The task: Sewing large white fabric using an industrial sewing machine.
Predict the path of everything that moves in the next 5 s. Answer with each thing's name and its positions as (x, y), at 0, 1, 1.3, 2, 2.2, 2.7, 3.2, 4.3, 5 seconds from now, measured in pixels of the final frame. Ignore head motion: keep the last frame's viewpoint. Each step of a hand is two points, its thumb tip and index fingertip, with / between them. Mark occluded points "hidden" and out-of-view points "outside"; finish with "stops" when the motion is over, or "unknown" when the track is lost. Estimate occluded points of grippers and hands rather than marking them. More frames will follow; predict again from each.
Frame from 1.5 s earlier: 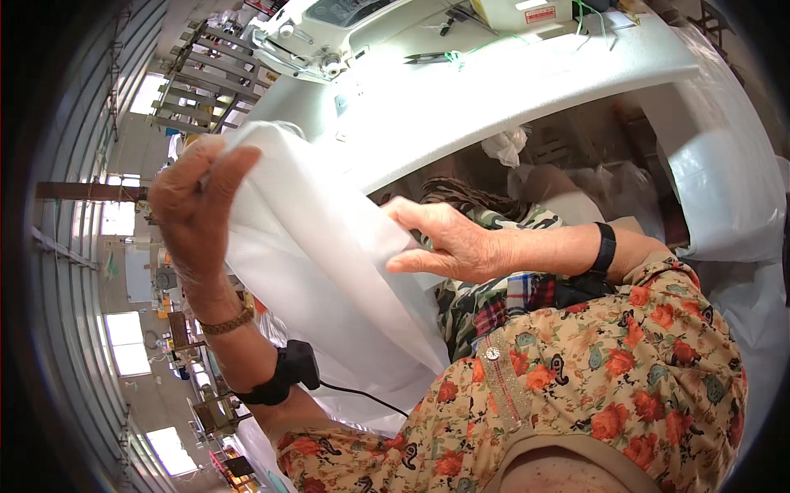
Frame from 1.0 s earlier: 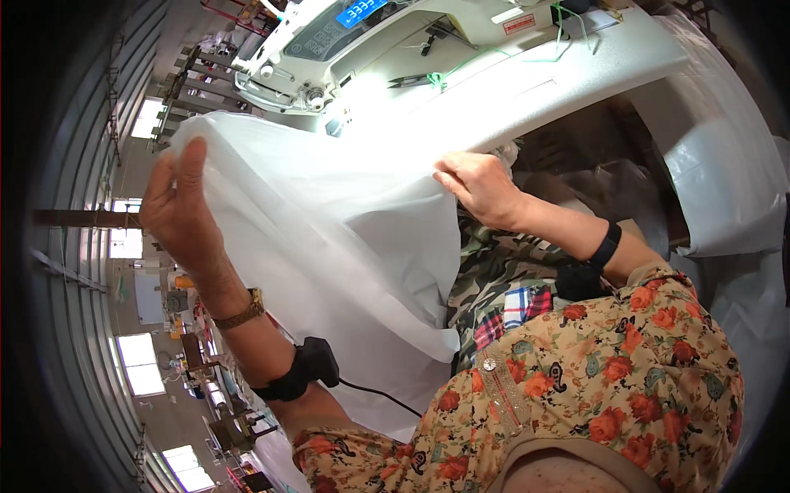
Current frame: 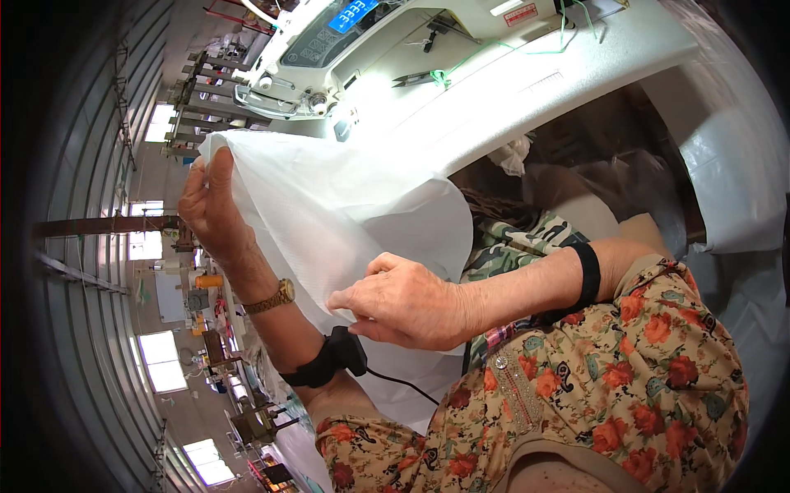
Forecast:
large white fabric sheet: (339, 234) (337, 231) (332, 226) (342, 261) (340, 264) (384, 265) (355, 255) (367, 285) (365, 275)
left hand: (221, 152)/(230, 151) (251, 123)/(256, 124) (261, 120)/(267, 129) (229, 166)/(240, 192) (235, 171)/(241, 199) (367, 169)/(375, 191) (422, 176)/(427, 196) (423, 167)/(421, 196) (391, 170)/(394, 174)
right hand: (360, 324)/(333, 303) (355, 253)/(358, 260) (347, 263)/(359, 260) (392, 179)/(378, 159) (395, 192)/(394, 192) (495, 249)/(516, 248) (442, 196)/(449, 199) (475, 200)/(439, 163) (466, 216)/(453, 185)

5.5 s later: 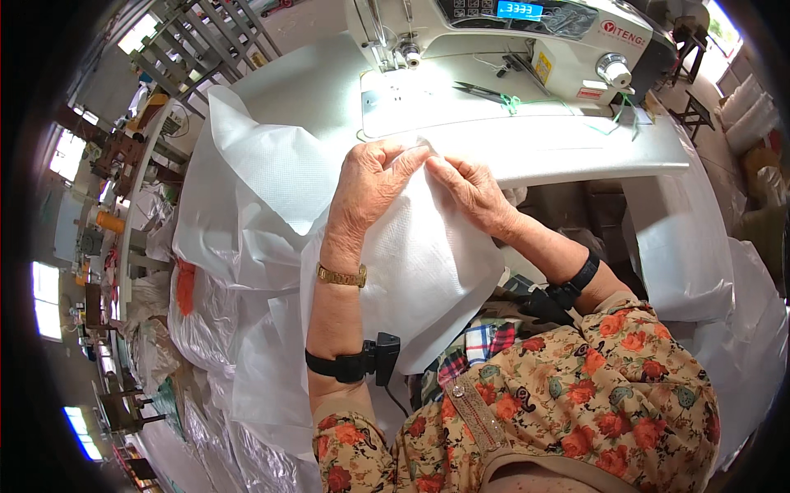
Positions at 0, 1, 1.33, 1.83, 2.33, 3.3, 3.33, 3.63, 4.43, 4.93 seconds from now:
large white fabric sheet: (315, 240) (304, 203) (306, 215) (306, 221) (292, 215) stops
left hand: (418, 152)/(414, 160) (410, 112)/(398, 119) (393, 115)/(375, 124) (406, 158)/(393, 123) (385, 139)/(389, 115) (390, 133)/(383, 122) stops
right hand: (428, 166)/(417, 173) (430, 119)/(424, 119) (416, 135)/(406, 124) (408, 132)/(407, 122) (400, 126)/(399, 117) (401, 125)/(403, 125) (400, 126)/(404, 126) (401, 123)/(406, 123) (389, 80)/(387, 81) (391, 79)/(399, 81)

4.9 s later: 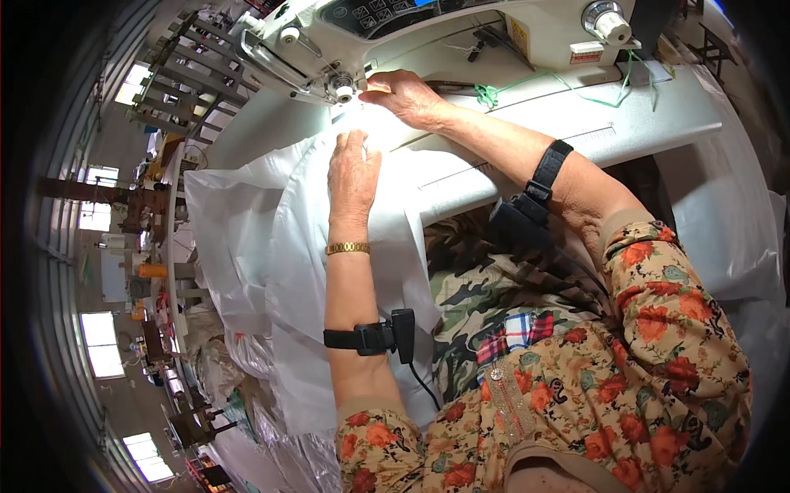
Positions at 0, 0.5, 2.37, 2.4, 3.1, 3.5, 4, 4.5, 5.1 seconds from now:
large white fabric sheet: (302, 253) (300, 260) (325, 276) (328, 272) (330, 284) (324, 278) (321, 281) (320, 295) (326, 292)
left hand: (372, 148)/(366, 138) (357, 136)/(357, 129) (363, 316)/(358, 317) (362, 316)/(358, 317) (396, 306)/(393, 307) (374, 300)/(377, 300) (377, 298)/(381, 298) (392, 299)/(396, 295) (390, 293)/(396, 303)
right hand: (360, 96)/(371, 92) (364, 112)/(363, 97) (431, 278)/(436, 267) (425, 280)/(432, 271) (426, 294)/(434, 286) (426, 302)/(432, 275) (403, 215)/(415, 221) (405, 285)/(411, 287) (413, 345)/(410, 334)

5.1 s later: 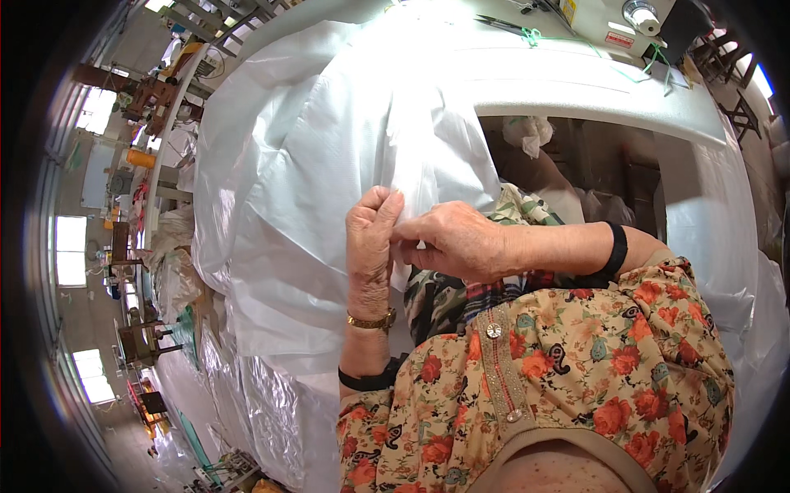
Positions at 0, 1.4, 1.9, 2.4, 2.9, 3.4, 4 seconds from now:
large white fabric sheet: (327, 173) (319, 185) (323, 158) (316, 133) (310, 170) (316, 193) (318, 187)
left hand: (396, 195)/(399, 208) (437, 207)/(435, 213) (401, 212)/(396, 223) (346, 207)/(347, 208) (412, 224)/(408, 221) (407, 219)/(398, 195) (394, 215)/(391, 199)
right hand: (406, 258)/(405, 247) (443, 232)/(456, 223) (431, 252)/(424, 237) (311, 239)/(305, 233) (406, 152)/(405, 144) (416, 171)/(409, 161) (419, 139)/(417, 126)

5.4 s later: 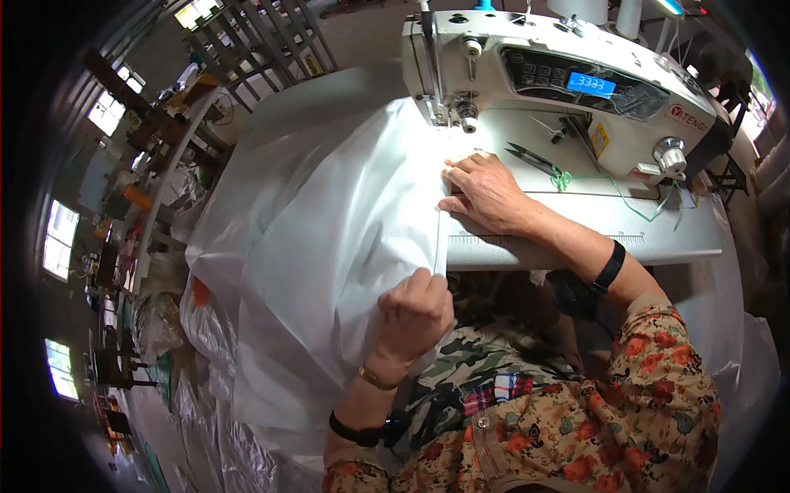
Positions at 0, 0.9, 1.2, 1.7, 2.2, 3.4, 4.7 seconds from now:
large white fabric sheet: (327, 253) (299, 260) (297, 273) (295, 290) (295, 296) (303, 273) (316, 264)
left hand: (438, 292)/(432, 300) (442, 187)/(441, 185) (442, 182)/(441, 179) (445, 180)/(446, 169) (445, 177)/(449, 166) (447, 179)/(447, 170) (403, 387)/(392, 375)
right hand: (444, 205)/(452, 179) (457, 183)/(449, 170) (457, 178)/(449, 168) (462, 174)/(454, 169) (463, 173)/(455, 167) (470, 182)/(455, 169) (480, 308)/(477, 288)

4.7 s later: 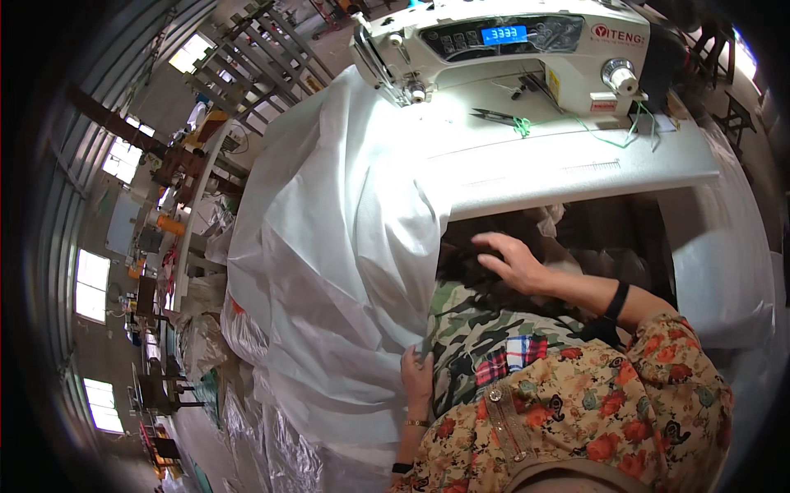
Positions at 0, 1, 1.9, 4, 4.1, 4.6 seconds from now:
large white fabric sheet: (339, 246) (314, 255) (352, 240) (349, 280) (348, 285) (361, 274)
left hand: (429, 355)/(417, 344) (202, 301)/(192, 291) (318, 223)/(307, 214) (296, 357)/(311, 372) (299, 359)/(312, 369) (410, 358)/(400, 349)
right hand: (483, 259)/(479, 242) (381, 330)/(371, 332) (458, 289)/(440, 305) (392, 334)/(393, 337) (396, 365)/(394, 367) (414, 404)/(408, 385)

